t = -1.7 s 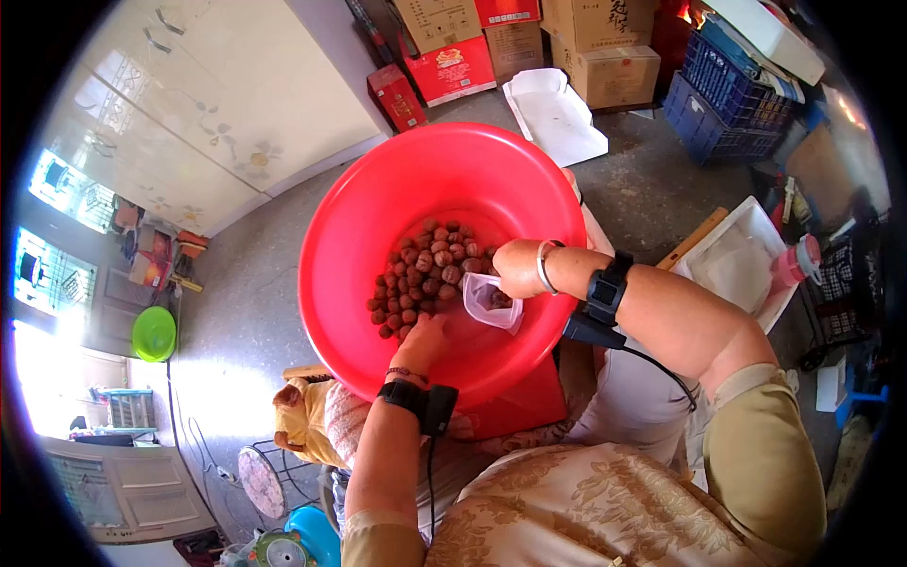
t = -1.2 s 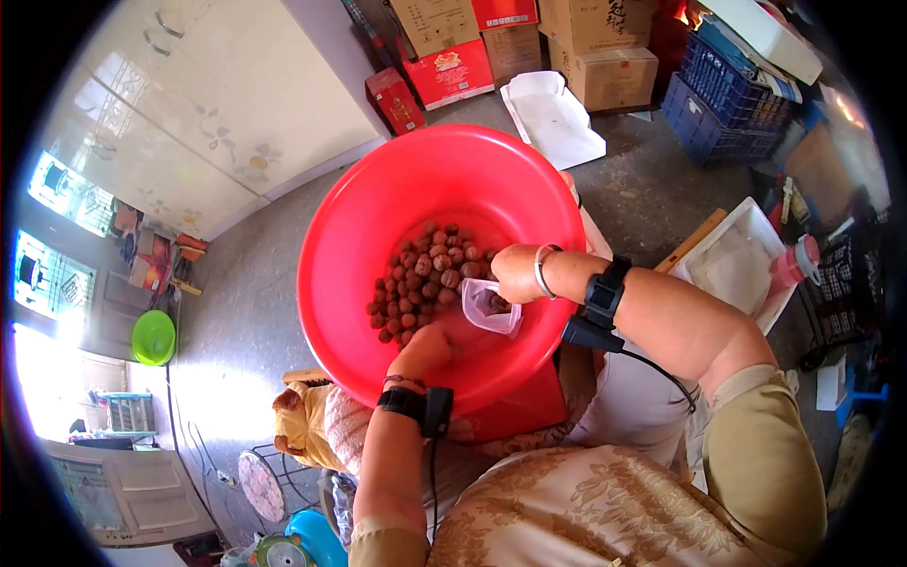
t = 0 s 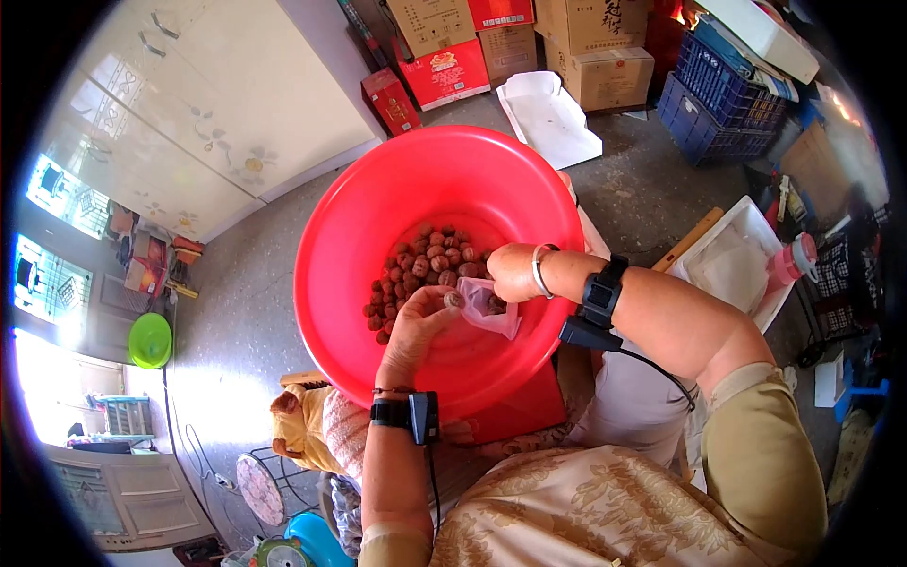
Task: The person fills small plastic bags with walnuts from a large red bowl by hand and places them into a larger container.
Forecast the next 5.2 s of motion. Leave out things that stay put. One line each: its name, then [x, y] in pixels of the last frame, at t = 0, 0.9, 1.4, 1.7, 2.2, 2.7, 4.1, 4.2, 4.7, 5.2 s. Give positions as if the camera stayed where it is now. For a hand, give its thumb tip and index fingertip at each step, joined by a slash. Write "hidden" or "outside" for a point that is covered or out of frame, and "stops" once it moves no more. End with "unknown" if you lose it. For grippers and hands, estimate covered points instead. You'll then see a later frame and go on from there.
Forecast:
left hand: [455, 303]/[454, 290] [419, 346]/[417, 333] [431, 355]/[433, 345] [435, 342]/[431, 336] [444, 294]/[456, 295] [447, 305]/[448, 287] [471, 348]/[461, 333] [458, 315]/[442, 314] [416, 283]/[428, 275] [415, 327]/[411, 307]

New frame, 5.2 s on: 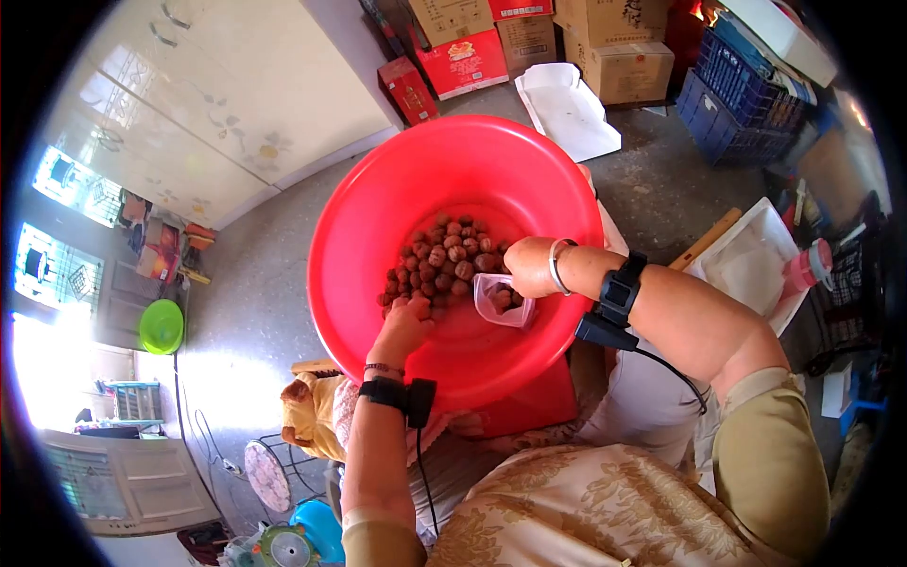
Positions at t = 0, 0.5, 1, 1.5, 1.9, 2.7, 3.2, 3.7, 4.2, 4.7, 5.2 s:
handful of walnuts: hidden hidden hidden [437, 297] [445, 306] [457, 306] [456, 303] [469, 296] [457, 297] [473, 297] hidden
left hand: [429, 319]/[427, 298] [439, 339]/[442, 322] [458, 353]/[462, 341] [423, 261]/[449, 282] [434, 274]/[459, 283] [466, 292]/[473, 281] [464, 289]/[471, 285] [470, 291]/[475, 282] [461, 301]/[470, 278] [472, 299]/[474, 278] [458, 309]/[450, 298]

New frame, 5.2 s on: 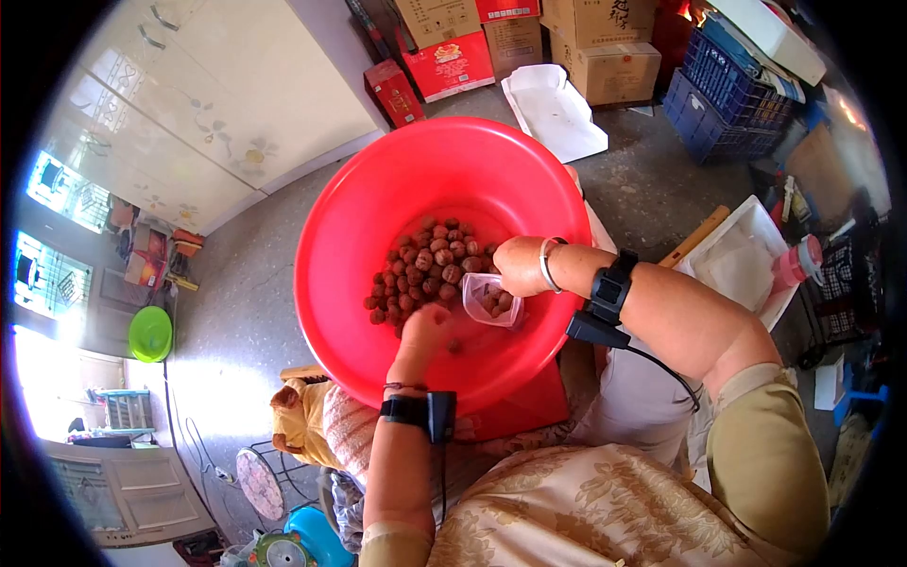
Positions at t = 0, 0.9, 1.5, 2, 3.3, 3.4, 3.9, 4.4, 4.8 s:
left hand: [446, 312]/[439, 301] [449, 330]/[447, 313] [450, 350]/[447, 344] [440, 282]/[449, 282] [398, 275]/[410, 271] [388, 277]/[397, 274] [454, 416]/[437, 387] [499, 410]/[470, 390] [496, 376]/[483, 362]
right hand: [515, 279]/[517, 274] [515, 280]/[519, 277] [514, 279]/[519, 278] [516, 277]/[519, 276] [517, 278]/[518, 275] [516, 278]/[518, 275] [515, 277]/[524, 277] [515, 280]/[528, 286] [518, 282]/[535, 290]

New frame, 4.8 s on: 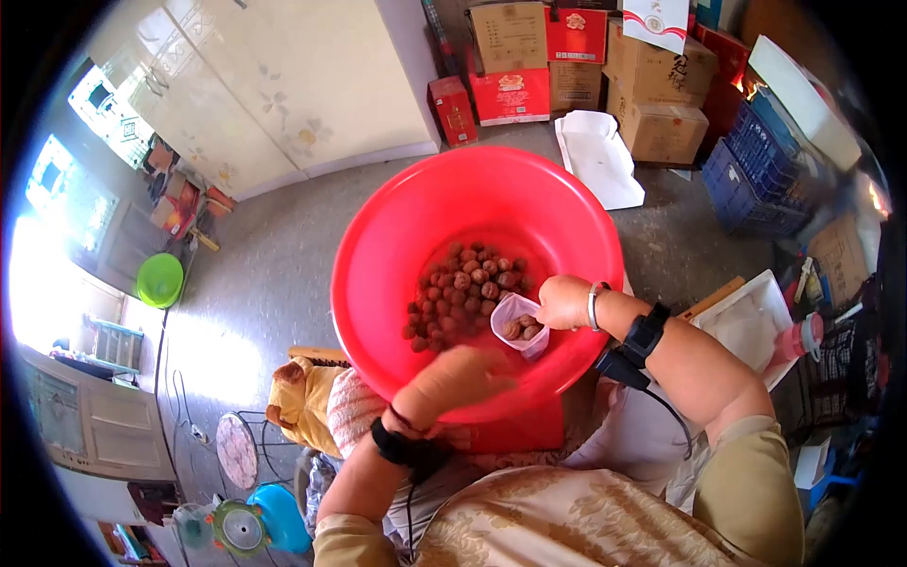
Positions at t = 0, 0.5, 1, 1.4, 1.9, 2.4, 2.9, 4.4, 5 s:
handful of walnuts: hidden hidden hidden [446, 272] [444, 287] [446, 282] [469, 302] [485, 295] [487, 303]
left hand: [514, 387]/[503, 373] [476, 318]/[484, 289] [463, 308]/[475, 294] [463, 278]/[456, 266] [440, 276]/[442, 263] [437, 281]/[445, 269] [481, 291]/[481, 289] [486, 303]/[488, 276] [481, 311]/[494, 284]
right hand: [548, 309]/[561, 319] [551, 307]/[555, 304] stops

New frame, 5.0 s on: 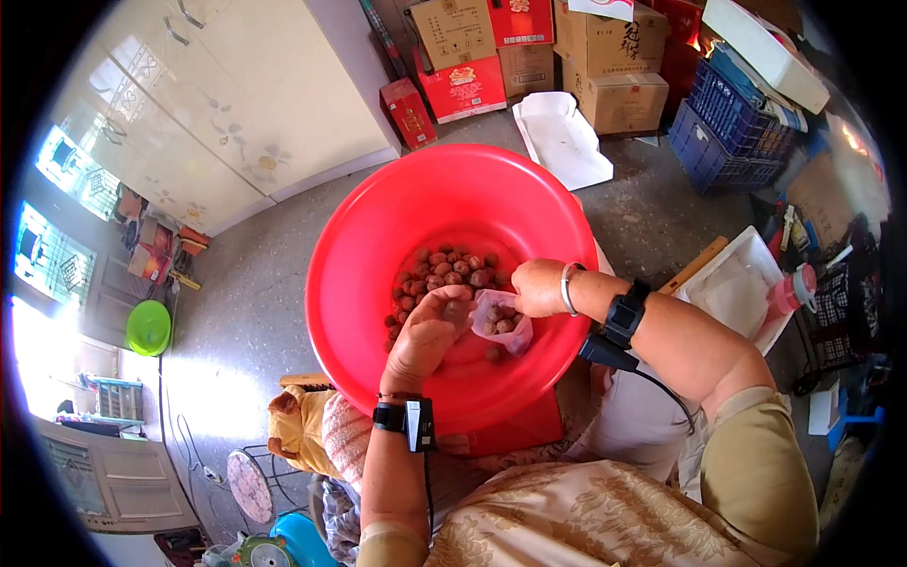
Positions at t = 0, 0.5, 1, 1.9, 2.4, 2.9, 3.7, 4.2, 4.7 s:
left hand: [450, 319]/[460, 288] [458, 320]/[457, 289] [460, 322]/[461, 285] [495, 355]/[507, 337] [497, 370]/[502, 359] [437, 282]/[442, 290] [425, 278]/[434, 286] [445, 320]/[440, 312] [463, 351]/[463, 350]

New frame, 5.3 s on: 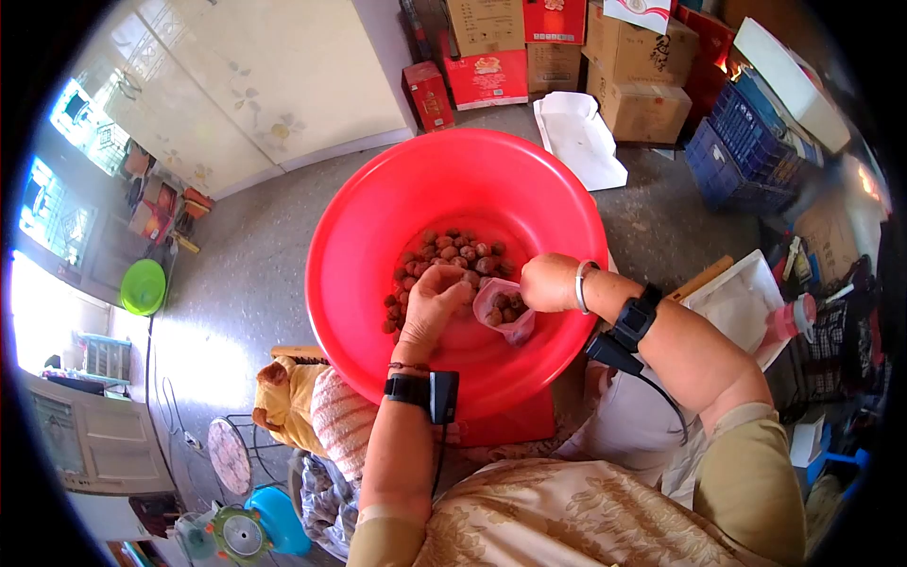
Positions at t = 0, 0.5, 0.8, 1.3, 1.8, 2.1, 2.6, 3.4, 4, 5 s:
small clear plastic bag: [505, 309] [507, 315] [493, 322] [472, 321] [427, 354] [238, 438] [284, 498] [312, 480] hidden hidden
left hand: [467, 281]/[464, 272] [484, 297]/[485, 271] [464, 303]/[471, 296] [445, 323]/[427, 311] [392, 363]/[384, 363] [212, 455]/[223, 462] [273, 516]/[277, 512] [333, 495]/[306, 491] [329, 469]/[326, 463] [314, 474]/[305, 471]
right hand: [537, 289]/[540, 289] [530, 290]/[530, 290] [503, 297]/[518, 291] [496, 294]/[486, 297] [460, 298]/[457, 289] [479, 274]/[480, 270] [492, 262]/[493, 259] [502, 259]/[504, 256] [709, 216]/[713, 218] [767, 289]/[766, 297]

